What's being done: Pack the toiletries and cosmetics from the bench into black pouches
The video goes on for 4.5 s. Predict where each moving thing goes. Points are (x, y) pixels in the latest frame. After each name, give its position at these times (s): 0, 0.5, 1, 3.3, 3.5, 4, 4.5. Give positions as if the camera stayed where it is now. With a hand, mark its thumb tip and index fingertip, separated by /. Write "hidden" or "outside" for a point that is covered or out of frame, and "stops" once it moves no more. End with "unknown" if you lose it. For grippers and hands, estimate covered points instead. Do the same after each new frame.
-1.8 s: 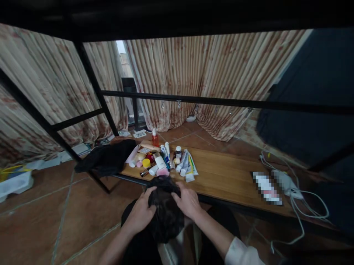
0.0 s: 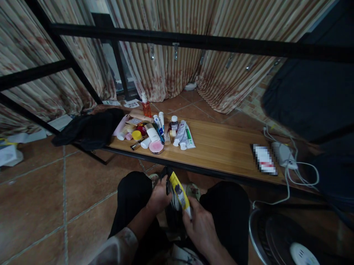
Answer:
black mesh pouch: (173, 206) (175, 207) (181, 192) (171, 203) (172, 209) (173, 198) (177, 193)
yellow and white box: (180, 194) (179, 190) (184, 186) (181, 193) (180, 193) (203, 148) (197, 138)
left hand: (169, 192)/(167, 176) (172, 195)/(170, 177) (179, 192)/(176, 174) (165, 194)/(164, 173) (161, 190)/(160, 172) (168, 193)/(171, 179) (169, 195)/(173, 182)
right hand: (188, 213)/(185, 199) (187, 209)/(184, 196) (192, 204)/(189, 192) (186, 207)/(184, 202) (190, 201)/(187, 201) (207, 152)/(207, 153) (199, 143)/(200, 143)

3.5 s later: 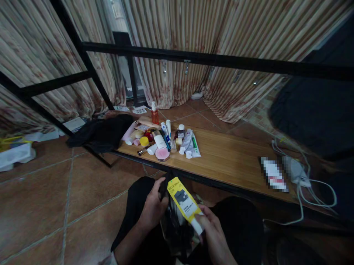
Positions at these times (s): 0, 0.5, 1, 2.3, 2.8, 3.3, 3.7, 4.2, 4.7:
black mesh pouch: (177, 221) (177, 209) (181, 204) hidden hidden (182, 198) (179, 201) stops
yellow and white box: (185, 204) (209, 158) (203, 147) (206, 154) stops
brown bottle with white cap: (180, 132) (180, 132) (180, 132) (181, 131) (181, 126) (190, 132) (198, 139) (203, 141) (204, 142)
left hand: (166, 199)/(165, 180) (172, 202)/(176, 188) (173, 205)/(177, 191) unknown
right hand: (196, 214)/(192, 213) (213, 163)/(214, 163) (206, 153)/(206, 153) (179, 129)/(182, 128) (186, 124)/(186, 122) (193, 125)/(194, 130) (202, 131)/(200, 135) (207, 133)/(203, 134) (209, 135)/(205, 135)

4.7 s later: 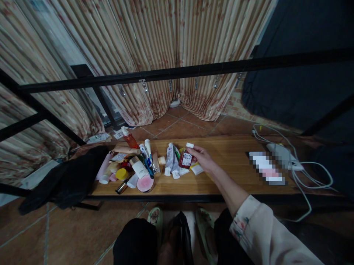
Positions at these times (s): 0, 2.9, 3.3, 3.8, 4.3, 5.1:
black mesh pouch: (181, 237) (182, 236) (183, 248) (187, 255) (187, 252) (189, 249)
yellow and white box: (196, 168) (190, 159) (192, 198) (194, 242) (185, 234) (188, 241)
brown bottle with white cap: (187, 157) (203, 152) stops
left hand: (177, 253)/(181, 226) (181, 239)/(179, 227) (177, 242)/(175, 224) (179, 241)/(176, 222) stops
right hand: (187, 150)/(185, 149) (191, 167)/(195, 167) (193, 217)/(195, 217) outside (191, 255)/(196, 246) (206, 242)/(202, 225)

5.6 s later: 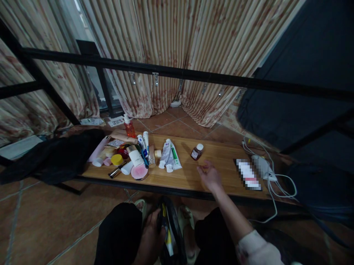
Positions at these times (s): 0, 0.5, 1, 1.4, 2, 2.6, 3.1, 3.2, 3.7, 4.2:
black mesh pouch: (170, 230) (169, 222) (170, 225) (168, 226) (172, 240) (172, 238) (171, 238) (171, 237) (168, 233) (168, 240)
yellow and white box: (168, 236) (167, 227) (167, 228) (166, 227) (172, 238) (171, 238) (171, 236) (169, 229) (168, 226) (172, 243)
brown bottle with white cap: (197, 152) (197, 152) (201, 153) (196, 156) (171, 195) (166, 220) (163, 225) (162, 222) (163, 223) (165, 226)
left hand: (161, 227)/(160, 210) (161, 226)/(160, 209) (161, 226)/(160, 209) (160, 226)/(160, 209) (162, 224)/(160, 208) (159, 222)/(158, 207) (153, 225)/(157, 207) (153, 224)/(155, 207) (151, 222)/(152, 207) (154, 224)/(152, 208)
right hand: (199, 168)/(204, 162) (193, 154)/(197, 153) (199, 155)/(198, 154) (196, 159)/(193, 156) (174, 205)/(168, 199) (169, 230)/(168, 230) (167, 209)/(167, 210) (169, 203)/(171, 205) (175, 220)/(175, 220) (172, 220)/(171, 222)

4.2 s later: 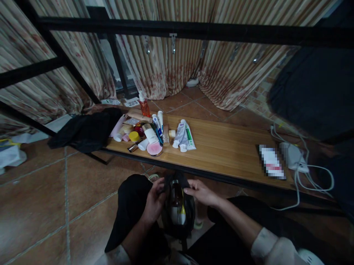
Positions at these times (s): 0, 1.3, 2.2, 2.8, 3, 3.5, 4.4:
black mesh pouch: (178, 206) (162, 198) (161, 195) (160, 193) (161, 196) (164, 194) (157, 194)
yellow and white box: (182, 208) (166, 202) (165, 198) (164, 196) (165, 198) (168, 197) (165, 186)
brown bottle with white cap: (176, 195) (155, 189) (156, 186) (156, 183) (157, 185) (158, 184) (154, 183)
small cream-colored jar: (172, 133) (172, 133) (172, 133) (172, 132) (172, 134) (178, 134) (167, 199)
right hand: (183, 191)/(181, 193) (171, 182)/(171, 184) (181, 149)/(181, 154) (172, 137)/(169, 131) (172, 138)/(169, 131) (176, 136)/(177, 127) (168, 209)/(162, 189)

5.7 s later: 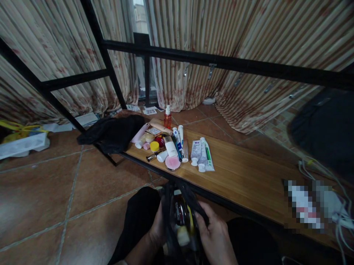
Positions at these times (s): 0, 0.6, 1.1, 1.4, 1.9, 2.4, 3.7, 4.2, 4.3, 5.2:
black mesh pouch: (183, 221) (186, 215) (180, 215) (182, 214) (186, 211) (185, 208) (239, 164) (239, 160) (236, 159) (236, 163)
yellow and white box: (190, 219) (189, 215) (178, 213) (180, 212) (183, 209) (182, 206) (241, 163) (241, 160) (240, 159) (239, 162)
brown bottle with white cap: (180, 208) (180, 209) (173, 214) (176, 213) (179, 212) (178, 211) (234, 155) (232, 154) (230, 155) (227, 150)
small cream-colored jar: (183, 236) (183, 234) hidden hidden hidden hidden (239, 167) (240, 165) (239, 163) (236, 164)
left hand: (169, 196)/(185, 202) (174, 210)/(165, 187) (172, 210)/(177, 193) (173, 211)/(180, 196) (178, 208)/(181, 196) (177, 212)/(181, 197) (229, 153)/(231, 139) (225, 163)/(234, 151) (222, 163)/(233, 152) (223, 167)/(230, 157)
right hand: (198, 213)/(192, 204) (203, 206)/(200, 198) (187, 171)/(186, 166) (193, 158)/(192, 155) (191, 146)/(189, 145) (187, 145)/(186, 143) (255, 174)/(260, 163) (256, 167)/(264, 154) (253, 162)/(258, 147) (258, 161)/(257, 157)

